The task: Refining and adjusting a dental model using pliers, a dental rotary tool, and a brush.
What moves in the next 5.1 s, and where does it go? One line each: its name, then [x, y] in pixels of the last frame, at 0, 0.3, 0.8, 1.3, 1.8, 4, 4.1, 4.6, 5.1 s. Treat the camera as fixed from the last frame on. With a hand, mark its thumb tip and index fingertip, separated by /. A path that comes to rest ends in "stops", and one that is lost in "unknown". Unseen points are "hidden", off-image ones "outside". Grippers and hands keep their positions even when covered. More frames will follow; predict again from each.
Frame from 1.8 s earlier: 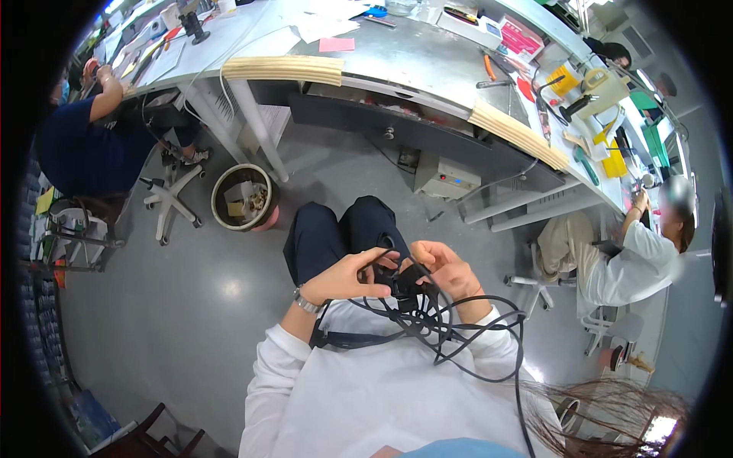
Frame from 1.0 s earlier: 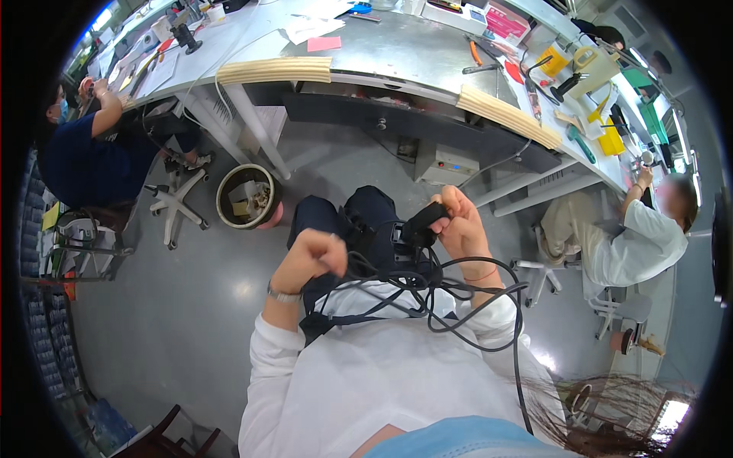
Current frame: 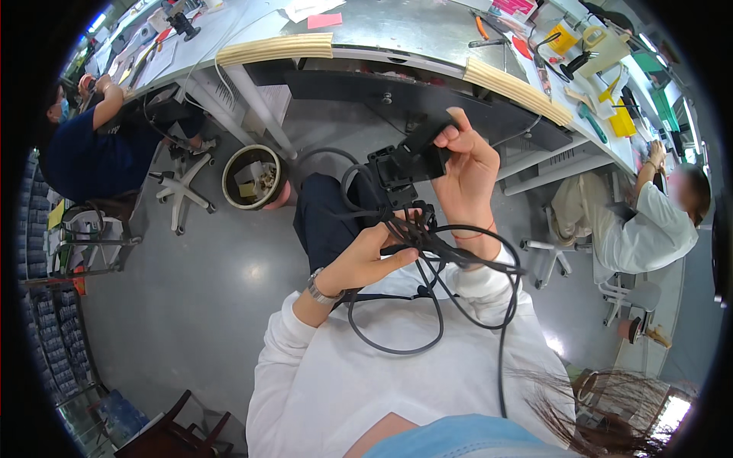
left hand: [411, 257]/[419, 216] [400, 275]/[395, 211] [357, 292]/[349, 220] [377, 277]/[364, 243] [362, 284]/[335, 277] [265, 300]/[219, 234] [262, 253]/[215, 199] [314, 137]/[303, 121] [309, 143]/[302, 132]
right hand: [453, 142]/[458, 127] [455, 79]/[474, 74] [428, 12]/[441, 5] [327, 160]/[330, 151] [380, 229]/[381, 214] [435, 200]/[429, 194] [447, 187]/[439, 180] [441, 351]/[433, 328] [501, 414]/[486, 403]

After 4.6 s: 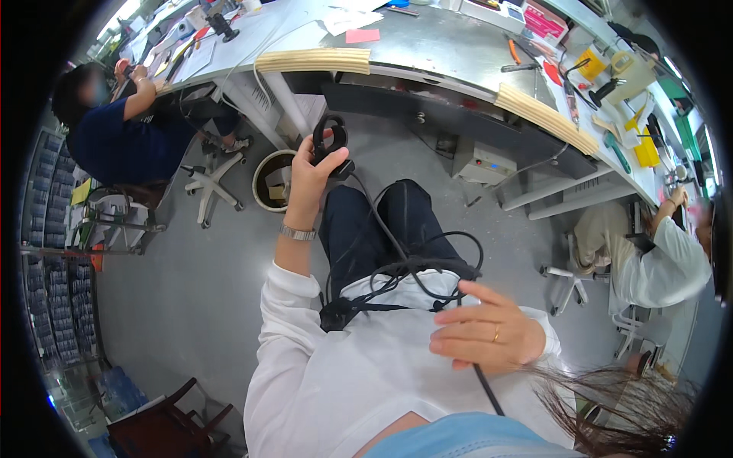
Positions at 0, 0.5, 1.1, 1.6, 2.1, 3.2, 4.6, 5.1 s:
left hand: [344, 151]/[334, 135] [339, 156]/[332, 144] [406, 201]/[386, 160] [421, 168]/[407, 150] [445, 207]/[438, 201] [430, 172]/[458, 158] [465, 234]/[477, 230] [384, 232]/[384, 238]
right hand: [448, 366]/[442, 344] [497, 431]/[484, 419] [434, 219]/[421, 201] [412, 130]/[411, 97] [421, 68]/[413, 75] [418, 37]/[408, 41] [412, 59]/[402, 65] [455, 208]/[456, 208]

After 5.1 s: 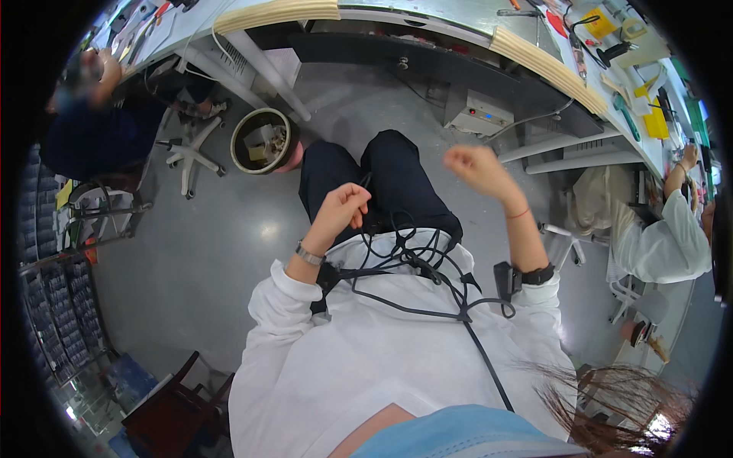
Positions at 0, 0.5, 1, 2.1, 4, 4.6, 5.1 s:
left hand: [365, 191]/[367, 197] [367, 235]/[343, 231] [368, 229]/[357, 232] [271, 89]/[305, 94] [349, 300]/[346, 287] [374, 279]/[358, 263] [382, 294]/[381, 272]
right hand: [445, 163]/[446, 162] [394, 220]/[406, 211] [406, 216]/[411, 209] [336, 53]/[333, 36] [388, 248]/[383, 252] [392, 263]/[398, 265] [393, 245]/[386, 245]

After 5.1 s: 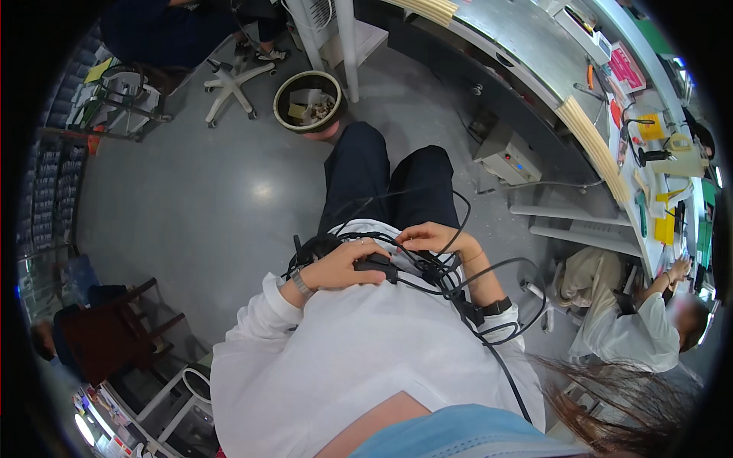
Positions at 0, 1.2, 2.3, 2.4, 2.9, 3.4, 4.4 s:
left hand: [383, 283]/[387, 263] [394, 147]/[411, 149] [403, 104]/[412, 86] [397, 93]/[401, 79] [407, 115]/[422, 100] [417, 88]/[403, 54] [388, 53]/[382, 45]
right hand: [404, 243]/[396, 241] [446, 143]/[426, 134] [430, 118]/[425, 99] [429, 123]/[425, 96] [423, 131]/[441, 105] [409, 146]/[430, 118] [401, 173]/[412, 141]

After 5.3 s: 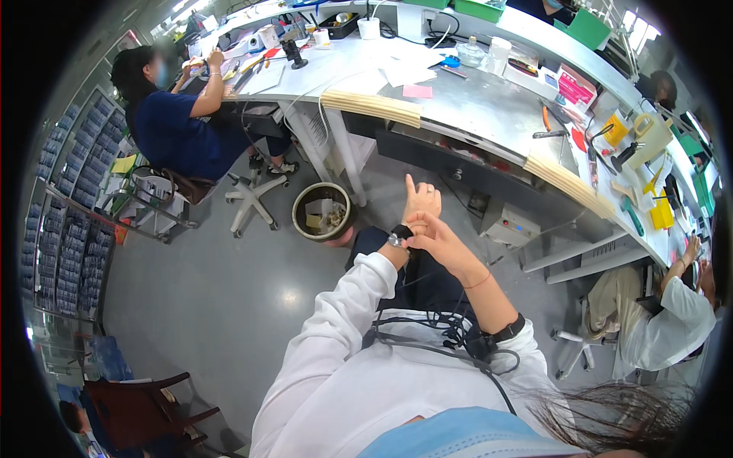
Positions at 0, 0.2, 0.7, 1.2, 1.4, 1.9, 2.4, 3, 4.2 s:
left hand: [436, 205]/[432, 197] [436, 218]/[436, 206] [426, 163]/[430, 163] [421, 187]/[419, 182] [417, 182]/[415, 178] [394, 116]/[400, 116] [403, 118]/[400, 118] [381, 167]/[389, 170] [425, 172]/[426, 153]
right hand: [409, 240]/[409, 223] [397, 253]/[401, 233] [394, 243]/[399, 234] [367, 231]/[375, 240] [375, 239]/[381, 237] [384, 204]/[374, 210] [369, 228]/[355, 233] [416, 269]/[404, 263] [560, 153]/[568, 162]

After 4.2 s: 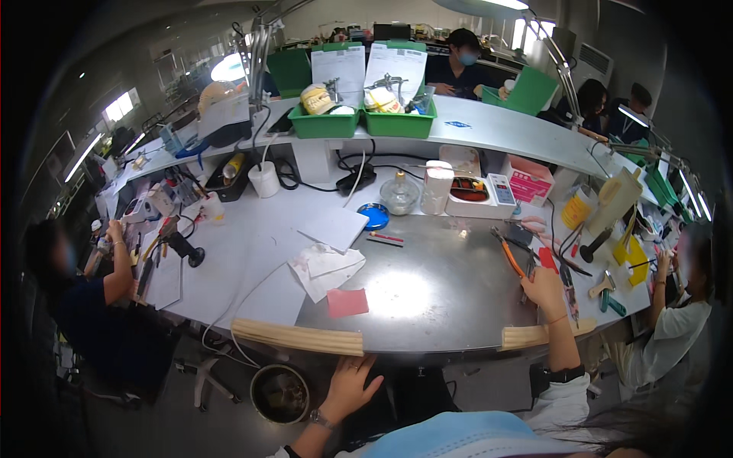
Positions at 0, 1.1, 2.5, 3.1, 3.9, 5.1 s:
green plastic tray with paper form: [399, 118] [398, 119] [390, 245] [305, 263] [291, 255] [286, 260]
dental model on metal articulator: [385, 98] [385, 98] [347, 229] [266, 263] [266, 263] [397, 322]
left hand: [380, 378]/[374, 354] [334, 367]/[336, 359] [327, 339]/[330, 337] [270, 313]/[263, 301] [267, 297]/[260, 288] [375, 346]/[362, 298]
right hand: [524, 279]/[533, 282] [431, 134]/[430, 121] [445, 264]/[446, 254] [342, 281]/[341, 275] [314, 273]/[330, 258] [409, 308]/[415, 309]

